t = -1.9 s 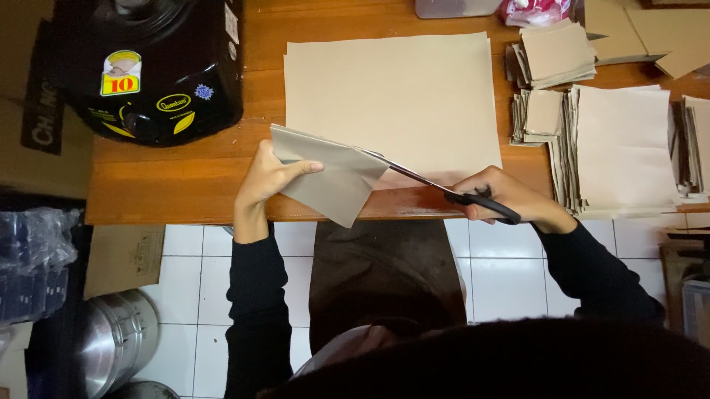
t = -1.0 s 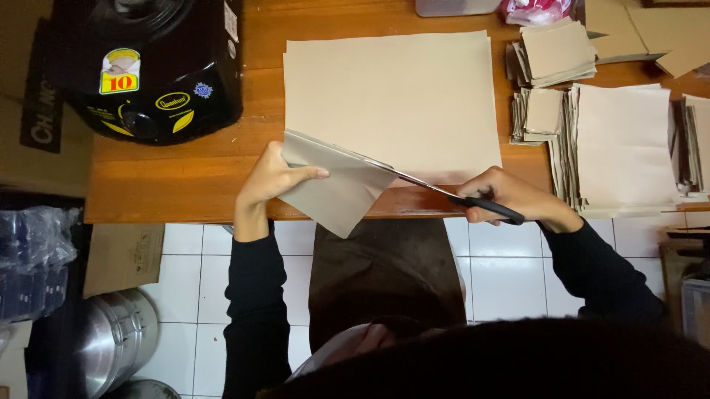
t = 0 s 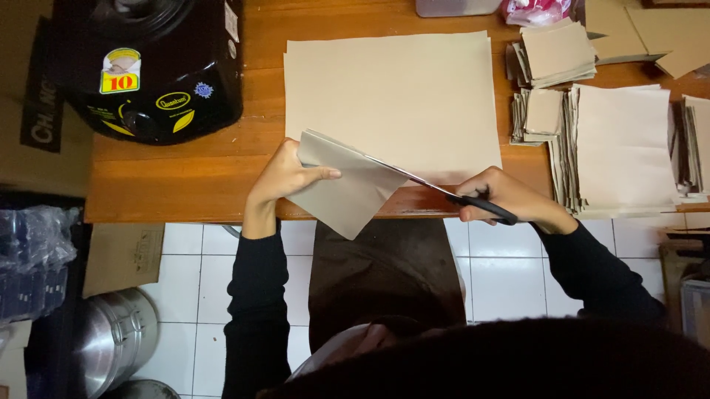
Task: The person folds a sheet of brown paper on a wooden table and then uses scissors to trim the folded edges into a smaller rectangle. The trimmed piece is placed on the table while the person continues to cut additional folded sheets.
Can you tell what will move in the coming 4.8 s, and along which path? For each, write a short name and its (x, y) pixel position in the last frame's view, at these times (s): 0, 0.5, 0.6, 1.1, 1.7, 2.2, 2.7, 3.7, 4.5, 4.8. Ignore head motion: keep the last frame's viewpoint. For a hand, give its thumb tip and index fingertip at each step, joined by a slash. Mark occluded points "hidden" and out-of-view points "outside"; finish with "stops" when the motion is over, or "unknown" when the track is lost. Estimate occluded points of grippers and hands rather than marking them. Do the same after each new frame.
black-handled scissors: (442, 192) (443, 187) (443, 187) (439, 191) (436, 191) (431, 191) (428, 192) stops
folded bundle of brown paper: (347, 183) (351, 175) (351, 175) (350, 186) (353, 190) (355, 194) (359, 197) (363, 202) stops
left hand: (341, 177)/(336, 168) (350, 180)/(343, 161) (344, 163)/(337, 160) (342, 164)/(337, 170) (340, 169)/(341, 171) (352, 173)/(339, 184) (355, 172)/(341, 183) (371, 176)/(357, 187) (360, 178)/(349, 187) (359, 177)/(353, 184)
right hand: (454, 223)/(473, 221) (452, 218)/(477, 218) (451, 218)/(480, 218) (448, 217)/(480, 217) (444, 217)/(476, 217) (441, 218)/(474, 217) (439, 219)/(470, 218) (432, 215)/(464, 218) (429, 214)/(461, 218) (427, 215)/(457, 218)

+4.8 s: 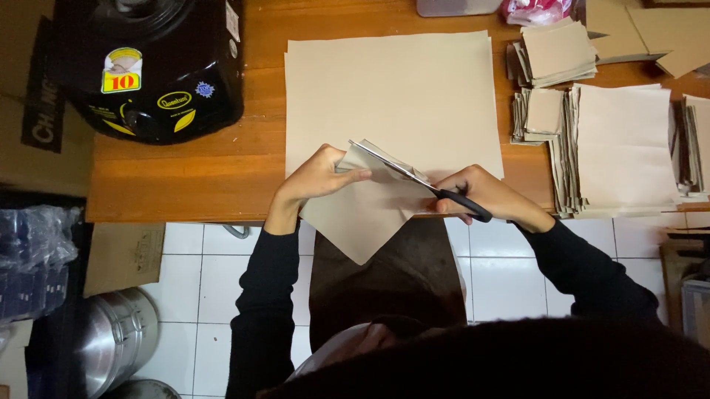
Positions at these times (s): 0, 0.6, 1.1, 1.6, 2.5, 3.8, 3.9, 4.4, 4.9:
black-handled scissors: (425, 185) (456, 141) (458, 140) (473, 155) stops
folded bundle of brown paper: (365, 202) (346, 135) (347, 122) (365, 134) (375, 134) (398, 106) (397, 106) (372, 129) (371, 130)
left hand: (360, 175)/(354, 182) (333, 107)/(320, 119) (330, 107)/(327, 119) (350, 121)/(336, 112) (333, 142)/(337, 130) (345, 141)/(332, 117) (346, 141)/(332, 117) (352, 143)/(335, 115) (341, 142)/(337, 114)
right hand: (428, 212)/(458, 215) (477, 170)/(498, 147) (502, 147)/(503, 146) (395, 136)/(404, 121) (405, 147)/(414, 137) (424, 135)/(453, 107) (426, 137)/(452, 112) (394, 168)/(377, 152) (395, 169)/(374, 153)

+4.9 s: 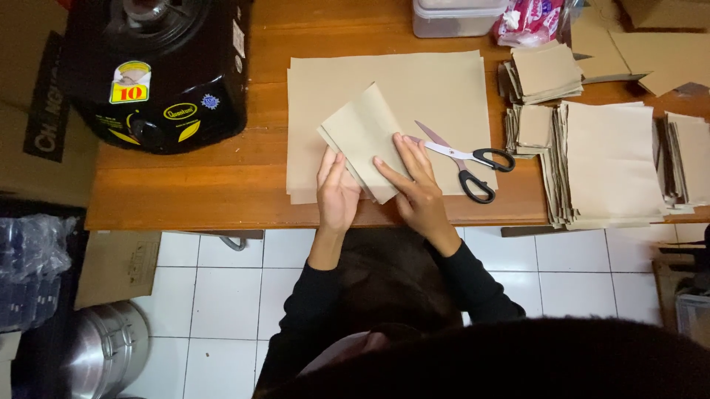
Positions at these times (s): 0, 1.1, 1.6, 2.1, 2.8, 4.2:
black-handled scissors: (456, 155) (456, 155) (456, 155) (456, 155) (456, 155) (425, 201)
folded bundle of brown paper: (369, 141) (364, 139) (390, 167) (379, 162) (359, 159) (338, 148)
left hand: (340, 152)/(337, 126) (346, 148)/(343, 128) (374, 166)/(374, 144) (359, 158)/(362, 139) (367, 154)/(356, 145) (325, 147)/(333, 142)
right hand: (392, 177)/(373, 162) (387, 184)/(363, 163) (416, 135)/(412, 133) (405, 158)/(405, 161) (395, 175)/(391, 174) (444, 244)/(423, 242)

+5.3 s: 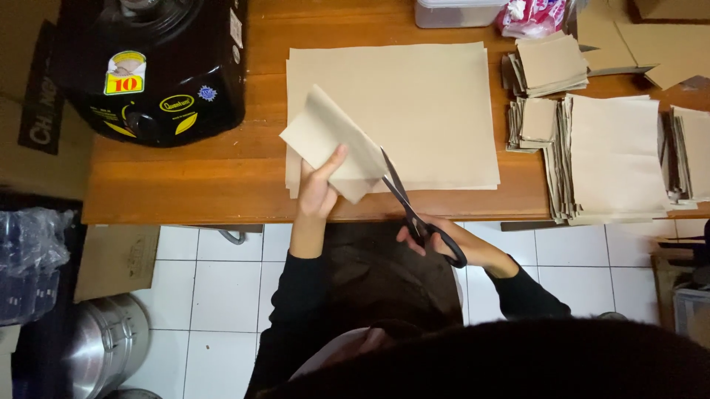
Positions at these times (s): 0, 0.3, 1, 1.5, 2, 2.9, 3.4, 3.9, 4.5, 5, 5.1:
black-handled scissors: (407, 207) (416, 197) (415, 193) (413, 189) (405, 190) (416, 191) (432, 189) (404, 202) (400, 211) stops
folded bundle of brown paper: (335, 144) (337, 146) (337, 146) (345, 152) (356, 157) (362, 159) (363, 159) (361, 176) (359, 186) (365, 191) (369, 192)
left hand: (345, 144)/(330, 123) (347, 151)/(329, 126) (345, 151)/(326, 122) (355, 162)/(336, 128) (364, 168)/(352, 133) (371, 171)/(361, 137) (371, 171)/(362, 139) (344, 168)/(323, 96) (342, 165)/(338, 162) (351, 172)/(349, 168) (356, 173)/(354, 170)
right hand: (430, 234)/(407, 248) (443, 226)/(414, 238) (429, 226)/(421, 239) (424, 222)/(417, 238) (427, 216)/(414, 234) (431, 219)/(406, 233) (415, 213)/(417, 233) (400, 238)/(420, 229) (423, 242)/(430, 244) (410, 241)/(430, 239) (411, 235)/(420, 240)

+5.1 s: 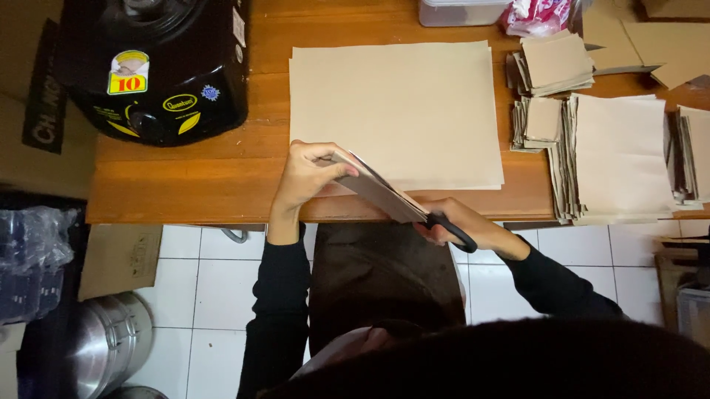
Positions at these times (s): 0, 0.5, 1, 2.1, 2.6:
left hand: (363, 172)/(361, 168) (359, 173)/(354, 170) (364, 174)/(358, 171) (359, 170)/(334, 181) (360, 174)/(356, 175)
right hand: (419, 234)/(427, 239) (412, 233)/(430, 236) (409, 227)/(428, 232) (412, 238)/(437, 234) (400, 237)/(433, 238)

